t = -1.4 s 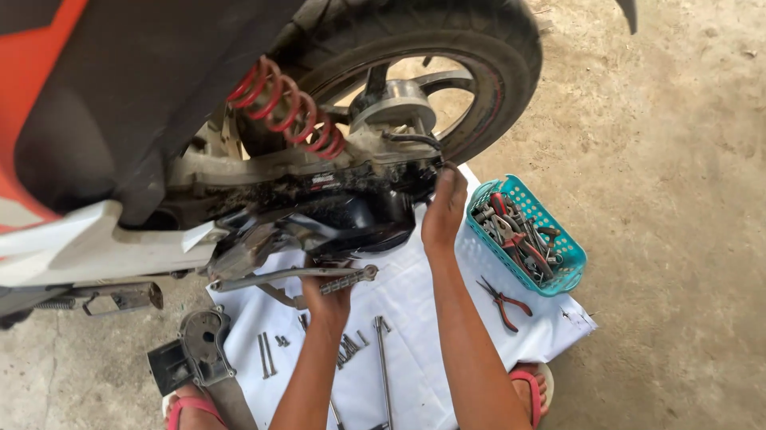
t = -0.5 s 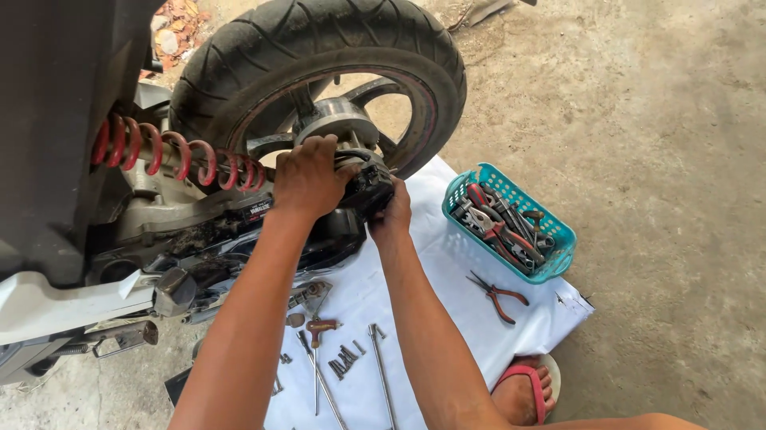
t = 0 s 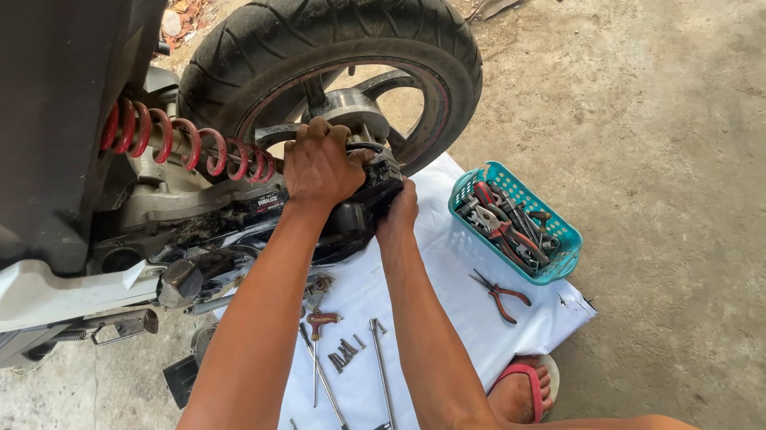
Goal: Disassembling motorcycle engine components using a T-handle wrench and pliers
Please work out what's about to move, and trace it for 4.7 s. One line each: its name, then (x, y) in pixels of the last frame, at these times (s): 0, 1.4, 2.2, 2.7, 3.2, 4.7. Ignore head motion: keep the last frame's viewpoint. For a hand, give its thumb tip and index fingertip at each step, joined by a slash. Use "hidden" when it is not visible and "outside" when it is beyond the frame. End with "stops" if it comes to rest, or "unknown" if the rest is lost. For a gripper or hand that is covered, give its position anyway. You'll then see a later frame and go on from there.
black transmission cover: (326, 229) (282, 243) (307, 218) (347, 202) (329, 211) (296, 214)
left hand: (374, 152)/(345, 134) (358, 168)/(365, 185) (366, 32)/outside unknown
right hand: (405, 166)/(394, 177) (389, 158)/(391, 164) (395, 150)/(391, 160) (400, 150)/(396, 148) (397, 163)/(411, 155) (376, 158)/(417, 162)

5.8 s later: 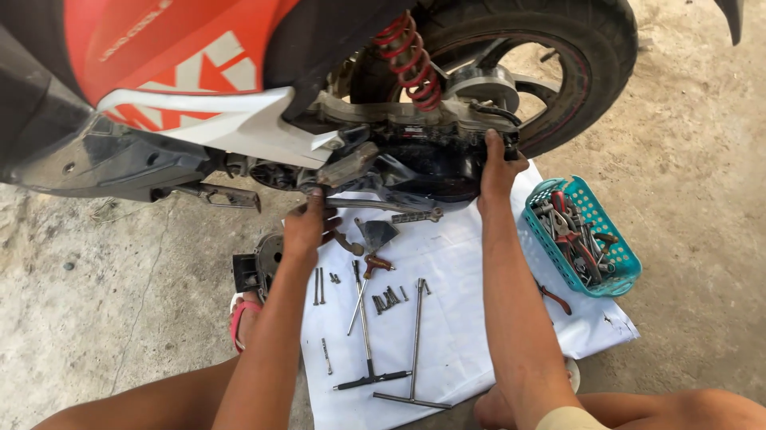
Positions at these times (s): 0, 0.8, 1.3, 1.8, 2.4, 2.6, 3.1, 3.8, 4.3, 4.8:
black transmission cover: (421, 165) (410, 176) (387, 195) stops
metal kick-start lever: (369, 205) (377, 208) (375, 214) (377, 213) (381, 209) (377, 210) (378, 213) (369, 222) stops
brown-handled T-wrench: (376, 265) (376, 265) (376, 265) (376, 265) (376, 265) (376, 265) (376, 265) (376, 265) (378, 276) (394, 290)
left hand: (316, 190)/(318, 207) (325, 199)/(314, 202) (327, 203)/(316, 210) (344, 198)/(347, 205) (350, 196)/(355, 201) (351, 198)/(356, 204) (357, 201)/(359, 209) (372, 306)/(365, 306) (367, 291)/(365, 271) (391, 299)/(397, 285)
right hand: (494, 131)/(516, 150) (500, 136)/(525, 158) (469, 203)/(476, 221) (435, 206)/(433, 210) (441, 207)/(441, 208) (442, 207)/(442, 209) (442, 212)/(440, 216) (391, 314)/(399, 314) (361, 321)/(366, 318) (392, 287)/(414, 274)

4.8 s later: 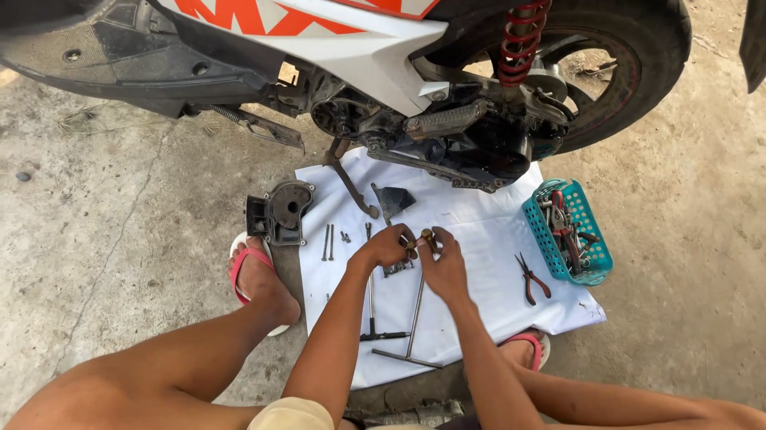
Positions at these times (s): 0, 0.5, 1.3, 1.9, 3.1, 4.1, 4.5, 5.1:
brown-handled T-wrench: (408, 245) (354, 230) (353, 254) (373, 254) stops
silver T-handle socket wrench: (416, 308) (419, 289) (407, 277) (399, 263) (451, 279) stops
dark-handled screwdriver: hidden hidden hidden hidden (548, 211) (555, 206) (444, 169) (414, 159)
left hand: (404, 253)/(407, 241) (350, 245)/(345, 247) (345, 265)/(333, 259) (399, 265)/(387, 262) (536, 231)/(532, 212) (505, 213)/(508, 225) (411, 169)/(410, 162) (389, 155)/(386, 161)
right hand: (423, 238)/(438, 229) (414, 302)/(423, 304) (405, 296)/(410, 295) (399, 283)/(402, 286) (550, 209)/(553, 204) (572, 209)/(573, 179) (461, 179)/(461, 169) (418, 153)/(426, 173)

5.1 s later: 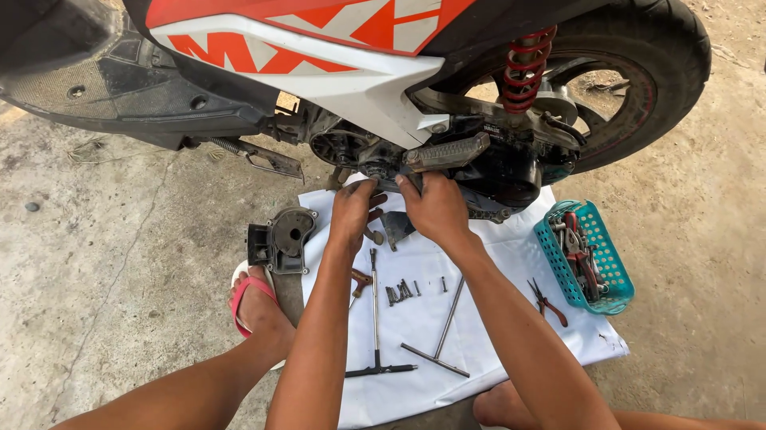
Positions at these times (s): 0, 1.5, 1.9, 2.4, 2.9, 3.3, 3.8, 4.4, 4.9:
metal kick-start lever: (474, 208) (474, 208) (474, 208) (474, 208) (474, 208) (435, 198) (465, 198) stops
dark-handled screwdriver: (401, 182) (386, 182) (386, 181) (388, 183) (389, 179) (417, 239) (537, 249) (558, 251) hidden
left hand: (375, 178)/(374, 183) (368, 183)/(388, 194) (366, 183)/(387, 192) (370, 179)/(386, 207) (371, 177)/(393, 189) (375, 175)/(385, 190) (427, 229)/(444, 233) (533, 271)/(526, 270) (388, 209)/(388, 206)
right hand: (403, 176)/(413, 196) (389, 165)/(387, 181) (392, 163)/(385, 183) (402, 161)/(391, 186) (400, 162)/(387, 185) (411, 260)/(416, 277) (522, 262)/(516, 262) (552, 260)/(549, 256) (451, 255)/(445, 248)

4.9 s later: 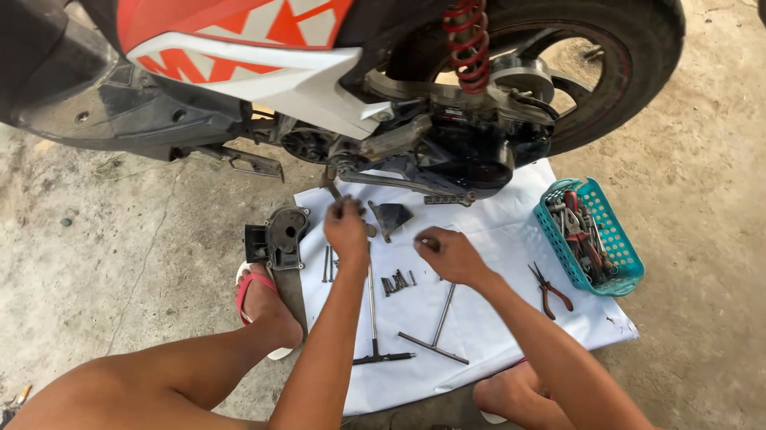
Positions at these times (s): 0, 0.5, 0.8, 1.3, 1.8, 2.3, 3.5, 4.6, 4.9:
metal kick-start lever: (401, 183) (401, 183) (401, 183) (401, 183) (397, 168) (404, 169) (397, 167) (392, 177) (392, 177)
brown-handled T-wrench: (340, 274) (340, 274) (358, 261) (346, 223) (325, 141) (330, 143) (327, 130) (302, 118) (329, 152)
left hand: (355, 202)/(356, 199) (356, 171)/(351, 173) (372, 254)/(363, 248) (358, 226)/(357, 221) (334, 158)/(328, 156) (336, 159)/(329, 157) (342, 152)/(325, 147) (323, 143)/(328, 122) (350, 164)/(347, 147)
right hand: (423, 245)/(419, 238) (400, 285)/(404, 284) (376, 315)/(380, 316) (392, 244)/(391, 228) (426, 191)/(420, 178) (461, 179)/(454, 169) (458, 177)/(454, 165) (358, 142)/(358, 115) (330, 210)/(349, 190)

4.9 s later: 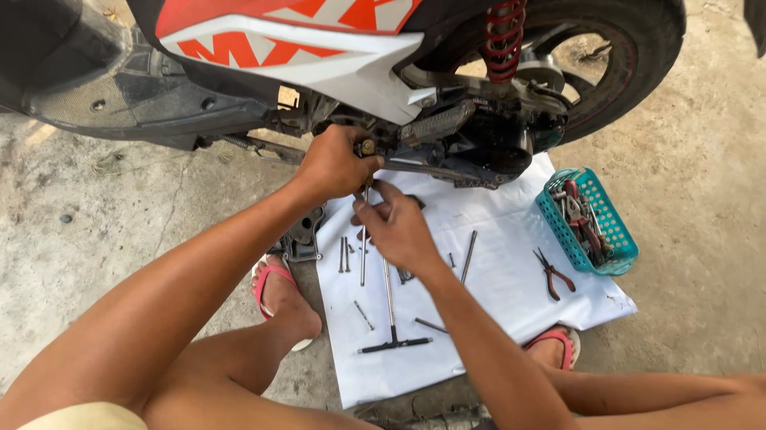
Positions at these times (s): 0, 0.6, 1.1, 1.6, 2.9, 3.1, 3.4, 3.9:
brown-handled T-wrench: (367, 149) (381, 146) (370, 152) (363, 132) (369, 132) stops
left hand: (376, 161)/(372, 145) (377, 146)/(377, 143) (380, 149)/(369, 151) (365, 145)/(358, 143) (372, 154)/(378, 142) (379, 152)/(365, 148) (371, 152)/(366, 145) (369, 153)/(365, 148)
right hand: (359, 203)/(372, 186) (397, 176)/(391, 171) (375, 184)/(372, 179) (477, 175)/(486, 167) stops

